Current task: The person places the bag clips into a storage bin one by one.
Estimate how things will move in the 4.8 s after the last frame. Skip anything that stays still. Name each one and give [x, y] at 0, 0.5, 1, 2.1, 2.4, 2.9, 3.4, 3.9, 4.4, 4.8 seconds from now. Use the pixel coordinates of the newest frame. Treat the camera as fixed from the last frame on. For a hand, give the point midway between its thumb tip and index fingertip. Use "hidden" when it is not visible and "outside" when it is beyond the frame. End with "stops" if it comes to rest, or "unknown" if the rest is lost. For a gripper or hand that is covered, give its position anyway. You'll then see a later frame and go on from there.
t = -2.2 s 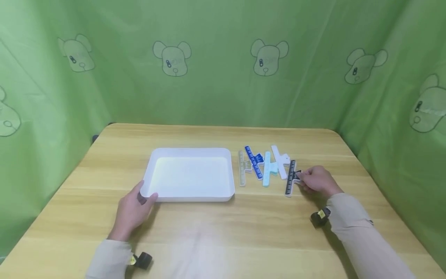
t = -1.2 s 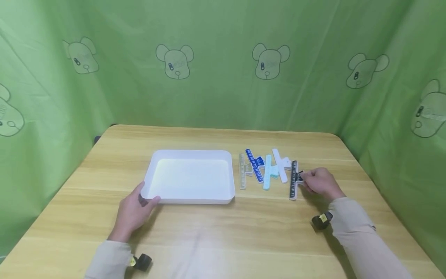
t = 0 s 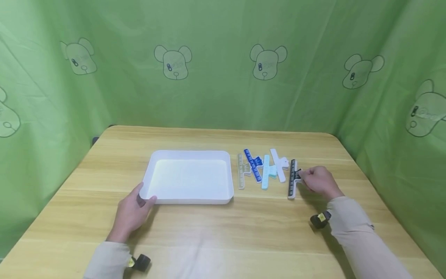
black bag clip: [293, 177] [292, 178] [291, 175] [289, 172] [288, 170] [286, 169] [286, 169] [282, 168] [278, 167] [274, 166]
right hand: [312, 177] [312, 177] [310, 175] [309, 172] [308, 171] [304, 170] [303, 169] [299, 167] [296, 166] [291, 164]

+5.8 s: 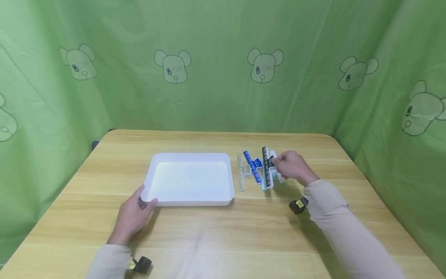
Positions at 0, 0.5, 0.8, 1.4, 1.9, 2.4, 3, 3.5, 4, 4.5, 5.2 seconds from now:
black bag clip: [268, 167] [265, 165] [264, 164] [258, 164] [254, 164] [249, 164] [246, 163] [244, 163] [241, 164] [238, 165] [234, 165]
right hand: [284, 163] [283, 163] [281, 163] [276, 162] [272, 162] [267, 161] [263, 160] [261, 161] [259, 161] [255, 162] [252, 162]

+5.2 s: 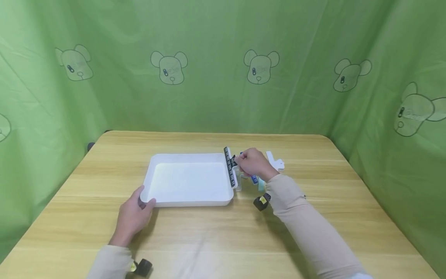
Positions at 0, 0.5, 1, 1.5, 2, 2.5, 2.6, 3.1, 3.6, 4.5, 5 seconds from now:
black bag clip: [231, 166] [228, 167] [226, 169] [224, 169] [223, 170] [222, 171] [221, 171] [219, 174] [219, 176] stops
right hand: [249, 163] [245, 164] [243, 166] [240, 166] [239, 165] [237, 166] [237, 166] [235, 167] [234, 168] [237, 170] [238, 170]

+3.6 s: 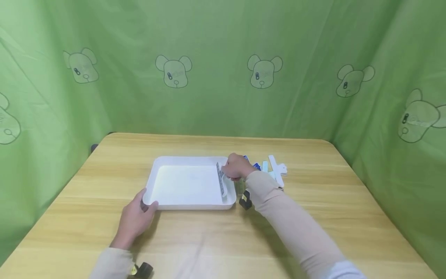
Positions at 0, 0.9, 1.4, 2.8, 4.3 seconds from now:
right hand: [237, 171] [240, 174] [241, 173] [243, 171] [259, 167]

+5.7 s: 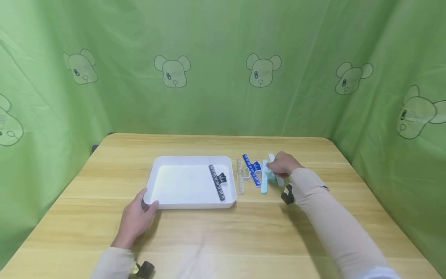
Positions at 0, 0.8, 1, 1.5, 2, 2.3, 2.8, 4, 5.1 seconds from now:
right hand: [281, 168] [294, 167] [295, 168] [297, 171] [296, 170] [295, 170] [296, 170] [296, 168] [296, 166]

